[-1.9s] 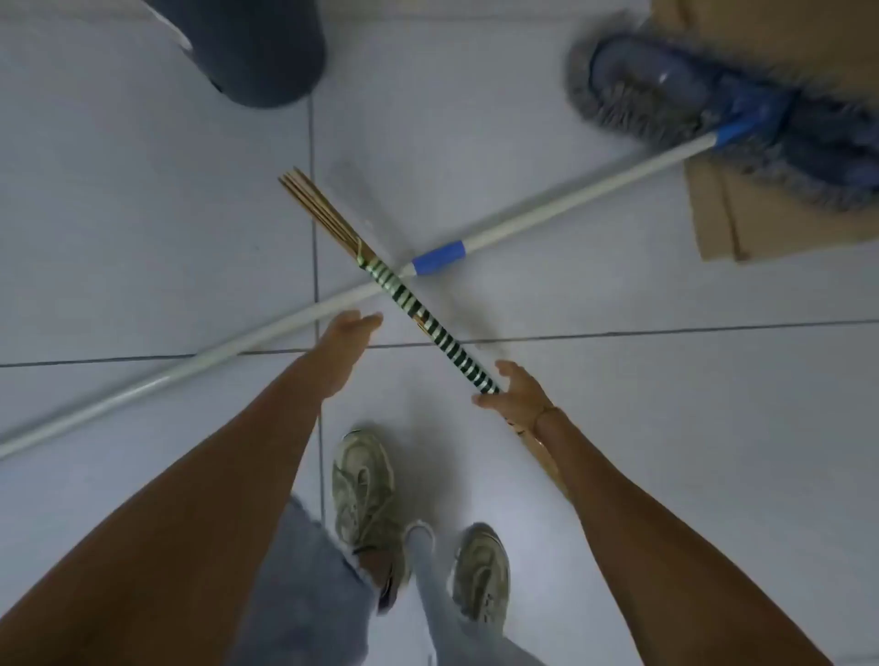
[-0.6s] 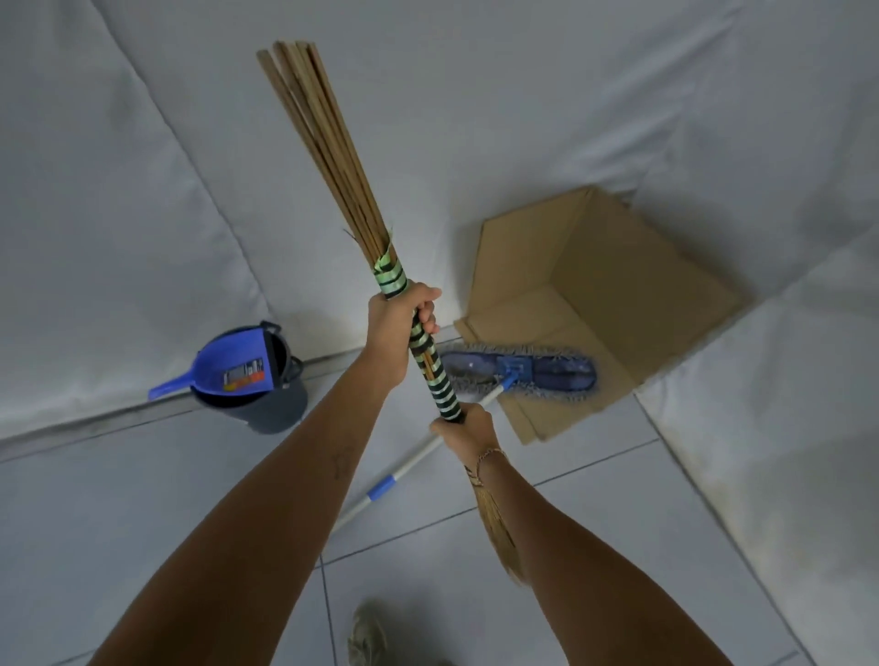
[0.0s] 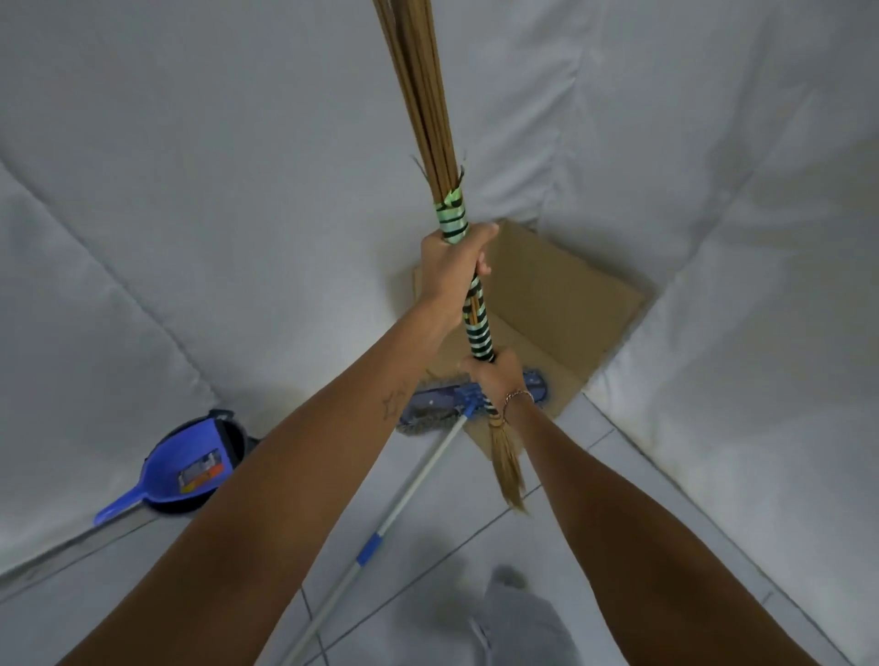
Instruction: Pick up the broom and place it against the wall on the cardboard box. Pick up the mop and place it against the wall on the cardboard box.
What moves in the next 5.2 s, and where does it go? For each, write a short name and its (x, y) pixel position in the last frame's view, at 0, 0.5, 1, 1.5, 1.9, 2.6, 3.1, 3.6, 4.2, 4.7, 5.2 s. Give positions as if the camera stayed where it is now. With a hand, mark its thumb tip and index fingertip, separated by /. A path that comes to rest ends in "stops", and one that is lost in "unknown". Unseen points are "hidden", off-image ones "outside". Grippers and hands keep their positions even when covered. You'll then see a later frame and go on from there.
stick broom with green striped grip: (478, 330) (604, 254) (615, 211) (588, 187) (541, 199) (507, 244) (501, 254) stops
left hand: (493, 234)/(479, 251) (658, 157)/(639, 175) (658, 105)/(649, 134) (610, 107)/(608, 117) (561, 129)/(560, 136) (514, 192)/(515, 196) (510, 206)/(511, 207) (505, 218)/(486, 215) (475, 269)/(463, 270) (386, 487)/(365, 499) (244, 643)/(229, 665)
right hand: (462, 363)/(472, 369) (585, 286)/(599, 286) (602, 226)/(614, 229) (574, 195)/(593, 195) (535, 207)/(538, 213) (503, 251)/(505, 252) (497, 260)/(498, 262) (509, 239)/(507, 247) (496, 263)/(490, 267) (405, 420)/(412, 422) (298, 509)/(312, 510)

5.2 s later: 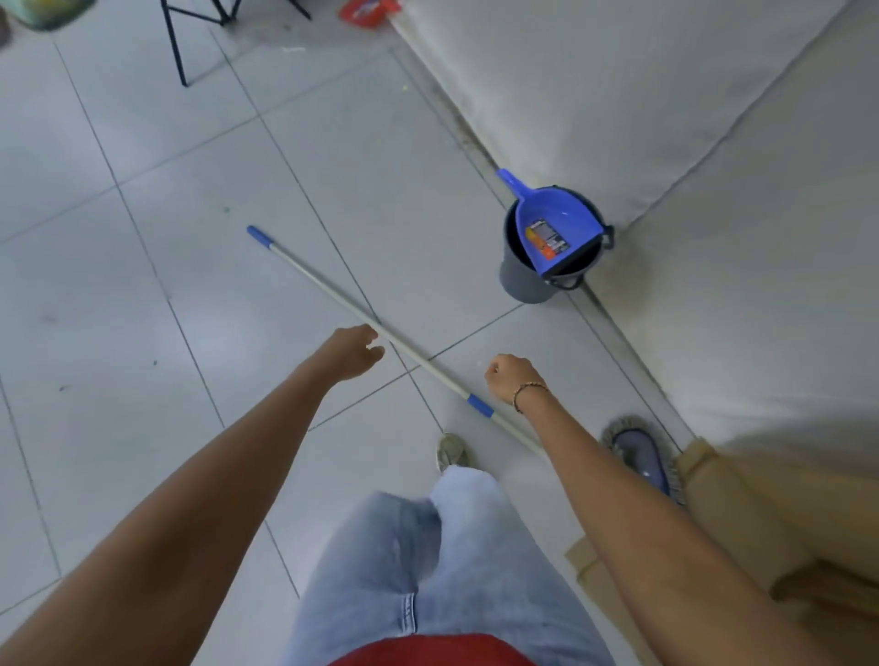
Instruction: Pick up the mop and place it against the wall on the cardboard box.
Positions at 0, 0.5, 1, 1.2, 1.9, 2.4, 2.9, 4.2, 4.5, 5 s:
blue flat mop with white pole: (479, 405) (479, 405) (506, 439) (505, 434) (603, 421) (754, 552) (749, 573) outside outside outside
left hand: (381, 350)/(371, 337) (343, 287)/(351, 293) (381, 324)/(379, 331) (388, 318)/(386, 322) (540, 219)/(514, 229) outside unknown
right hand: (495, 370)/(495, 383) (433, 299)/(435, 310) (431, 382)/(439, 373) (426, 371)/(437, 374) (553, 349)/(559, 360) (866, 544)/(858, 573) outside outside outside outside

